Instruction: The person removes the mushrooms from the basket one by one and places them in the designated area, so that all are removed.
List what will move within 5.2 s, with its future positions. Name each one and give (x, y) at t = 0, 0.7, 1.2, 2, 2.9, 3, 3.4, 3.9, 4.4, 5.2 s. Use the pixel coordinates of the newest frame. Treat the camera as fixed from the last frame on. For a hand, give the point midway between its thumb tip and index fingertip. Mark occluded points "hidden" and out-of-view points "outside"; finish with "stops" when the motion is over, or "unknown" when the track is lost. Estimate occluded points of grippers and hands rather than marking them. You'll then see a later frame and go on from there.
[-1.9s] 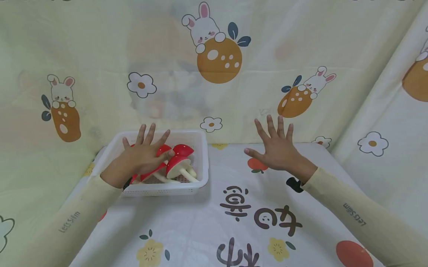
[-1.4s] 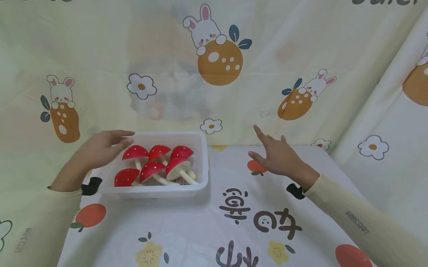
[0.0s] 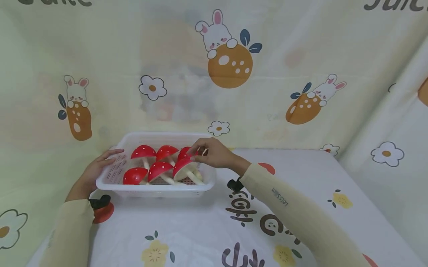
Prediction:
red-capped toy mushroom: (185, 168) (184, 168) (184, 168) (201, 142) (237, 146) (237, 146) (235, 151) (231, 153) stops
right hand: (199, 156) (194, 160) (193, 161) (216, 135) (249, 143) (248, 144) (247, 148) (241, 150) (236, 140) (185, 116)

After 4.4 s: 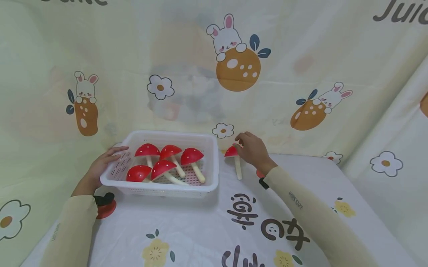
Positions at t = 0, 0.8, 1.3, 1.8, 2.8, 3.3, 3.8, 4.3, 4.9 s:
red-capped toy mushroom: (172, 154) (172, 154) (172, 154) (171, 155) (177, 134) (236, 111) (266, 139) (262, 152) (261, 155)
right hand: (241, 143) (191, 117) (182, 140) (186, 151) (194, 127) (251, 109) (279, 137) (275, 151) (272, 154)

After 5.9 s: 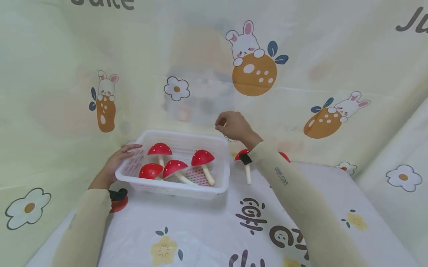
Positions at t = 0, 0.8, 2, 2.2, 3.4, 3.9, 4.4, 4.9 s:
red-capped toy mushroom: (177, 171) (177, 171) (175, 167) (176, 167) (264, 121) (305, 145) (306, 162) (304, 166)
right hand: (224, 128) (191, 151) (191, 160) (189, 156) (278, 122) (316, 145) (316, 162) (316, 167)

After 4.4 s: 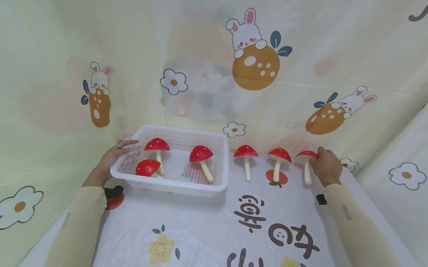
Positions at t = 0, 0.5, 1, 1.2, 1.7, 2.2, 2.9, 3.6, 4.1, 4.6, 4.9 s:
red-capped toy mushroom: (157, 148) (157, 148) (157, 148) (157, 148) (157, 148) (157, 148) (157, 148) (157, 147) (155, 149) (155, 144) (168, 125)
right hand: (317, 159) (318, 164) (319, 164) (318, 155) (263, 127) (198, 105) (173, 138) (179, 147) (172, 144) (172, 140) (188, 124)

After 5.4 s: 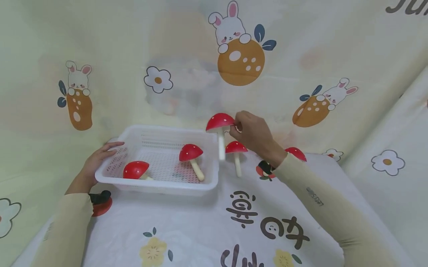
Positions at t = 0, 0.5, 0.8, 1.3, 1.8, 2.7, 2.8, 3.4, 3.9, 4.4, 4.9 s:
red-capped toy mushroom: (221, 127) (235, 171) (235, 179) (235, 182) (238, 183) (242, 186) stops
red-capped toy mushroom: (191, 156) (191, 156) (191, 156) (191, 156) (191, 156) (191, 156) (191, 156) (191, 156) (191, 156) (191, 156) (182, 158)
right hand: (238, 128) (251, 170) (249, 180) (253, 188) (254, 188) (257, 186) (258, 186) (260, 166) (204, 137) (200, 137) (190, 145)

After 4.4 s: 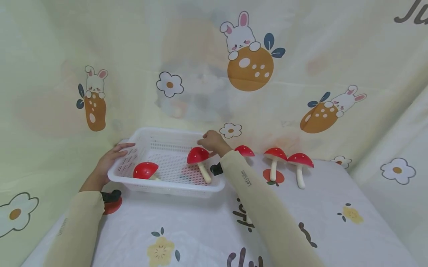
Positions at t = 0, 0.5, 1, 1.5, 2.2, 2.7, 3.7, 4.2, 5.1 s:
red-capped toy mushroom: (199, 159) (192, 160) (196, 158) (188, 155) (186, 143) (235, 132) (281, 185) (282, 192) (286, 191)
right hand: (208, 140) (198, 148) (209, 155) (203, 149) (205, 140) (256, 132) (301, 187) (302, 196) (257, 158)

